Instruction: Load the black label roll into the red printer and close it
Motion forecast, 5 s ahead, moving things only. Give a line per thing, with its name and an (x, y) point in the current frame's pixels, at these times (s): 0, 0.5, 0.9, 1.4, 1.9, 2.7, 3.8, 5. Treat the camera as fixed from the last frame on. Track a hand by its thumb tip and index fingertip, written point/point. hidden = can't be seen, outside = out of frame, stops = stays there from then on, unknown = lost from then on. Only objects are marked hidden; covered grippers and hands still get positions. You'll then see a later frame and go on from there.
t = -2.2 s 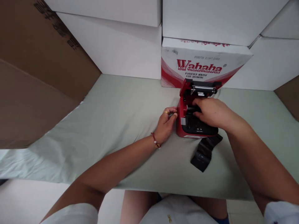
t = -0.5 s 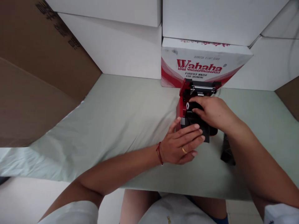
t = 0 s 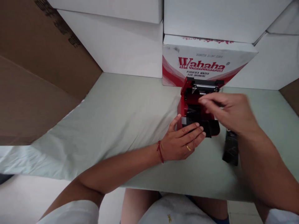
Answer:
black label roll: (194, 111) (194, 111) (194, 111) (194, 111) (194, 111) (194, 111) (250, 116) (217, 157)
left hand: (192, 144)/(208, 138) (194, 145)/(206, 143) (194, 144)/(205, 142) (193, 145)/(207, 141) (185, 129)/(190, 113) (184, 120)/(176, 94) (171, 108)/(171, 109) (173, 115)/(176, 115)
right hand: (201, 99)/(196, 100) (231, 88)/(215, 85) (218, 121)/(207, 116) (214, 122)/(205, 115) (210, 128)/(202, 122) (207, 138)/(199, 134) (245, 115)/(238, 112) unknown

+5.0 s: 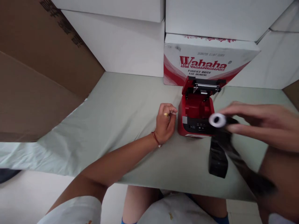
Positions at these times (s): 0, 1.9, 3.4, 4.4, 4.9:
black label roll: hidden (197, 115) hidden (196, 111) (229, 103)
left hand: (174, 113)/(177, 114) (199, 146)/(211, 141) (183, 120)/(176, 95) (178, 108)/(179, 103) (178, 109)/(178, 110)

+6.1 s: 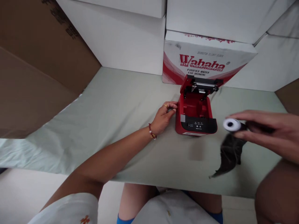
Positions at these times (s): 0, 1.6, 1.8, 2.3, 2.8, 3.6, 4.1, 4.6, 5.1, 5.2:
black label roll: (239, 126) (194, 113) (194, 113) hidden hidden hidden (195, 110) (195, 109) (226, 147) (217, 142)
left hand: (176, 110)/(176, 108) (189, 140)/(202, 136) (191, 141)/(204, 137) (192, 139)/(204, 134) (192, 138)/(201, 130) (182, 121)/(175, 94) (182, 120)/(180, 101) stops

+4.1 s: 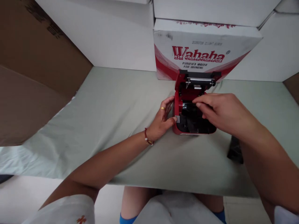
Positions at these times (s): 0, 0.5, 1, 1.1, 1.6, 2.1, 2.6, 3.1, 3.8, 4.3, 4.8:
black label roll: (235, 149) (235, 149) (235, 149) (235, 149) (244, 132) (230, 125) (193, 103) (190, 107) stops
black label roll: (191, 108) (192, 107) (226, 148) (216, 142) stops
left hand: (178, 119)/(175, 98) (178, 119)/(176, 99) (178, 118)/(177, 98) (177, 118)/(176, 99) (176, 115)/(176, 99) (177, 119)/(175, 99) (190, 144)/(205, 133) (192, 141)/(203, 135) (195, 144)/(202, 142) (194, 144)/(202, 141) (176, 117)/(169, 93)
right hand: (199, 104)/(191, 105) (193, 108)/(191, 104) (222, 150)/(216, 142) (219, 146)/(215, 137) (240, 130)/(238, 123) (226, 137)/(220, 123) (191, 103)/(186, 98) (252, 67)/(248, 57) (220, 112)/(205, 109) (211, 120)/(202, 110) (200, 143)/(192, 130)

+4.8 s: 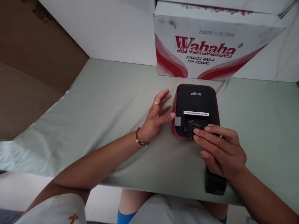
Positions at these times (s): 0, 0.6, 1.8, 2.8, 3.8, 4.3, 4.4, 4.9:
black label roll: (192, 108) (192, 108) (253, 130) (238, 158) stops
black label roll: (215, 180) (215, 180) (215, 180) (233, 135) (191, 115) (191, 115) (191, 115) hidden
left hand: (176, 118)/(170, 91) (180, 121)/(172, 91) (179, 122)/(178, 95) (179, 120)/(177, 96) (194, 158)/(212, 147) (195, 168)/(212, 152) (195, 171)/(212, 155) (196, 171)/(211, 157)
right hand: (200, 149)/(192, 136) (201, 147)/(193, 138) (255, 136)/(246, 128) (233, 142)/(218, 127) (242, 76)/(228, 75) unknown

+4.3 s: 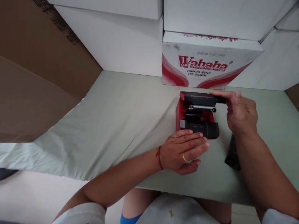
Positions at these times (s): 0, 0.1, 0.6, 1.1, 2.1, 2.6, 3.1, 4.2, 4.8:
black label roll: (233, 151) (233, 151) (233, 151) (233, 151) (233, 151) (233, 151) (233, 151) (214, 117) (195, 109)
black label roll: (193, 117) (193, 117) hidden hidden (194, 112) (196, 112) (225, 150) (215, 151) (215, 151)
left hand: (198, 165)/(212, 146) (198, 168)/(212, 148) (199, 168)/(211, 150) (180, 123)/(174, 100) (184, 124)/(181, 102) (184, 124)/(181, 103) (184, 123)/(181, 103) (182, 123)/(178, 104) (194, 145)/(191, 117)

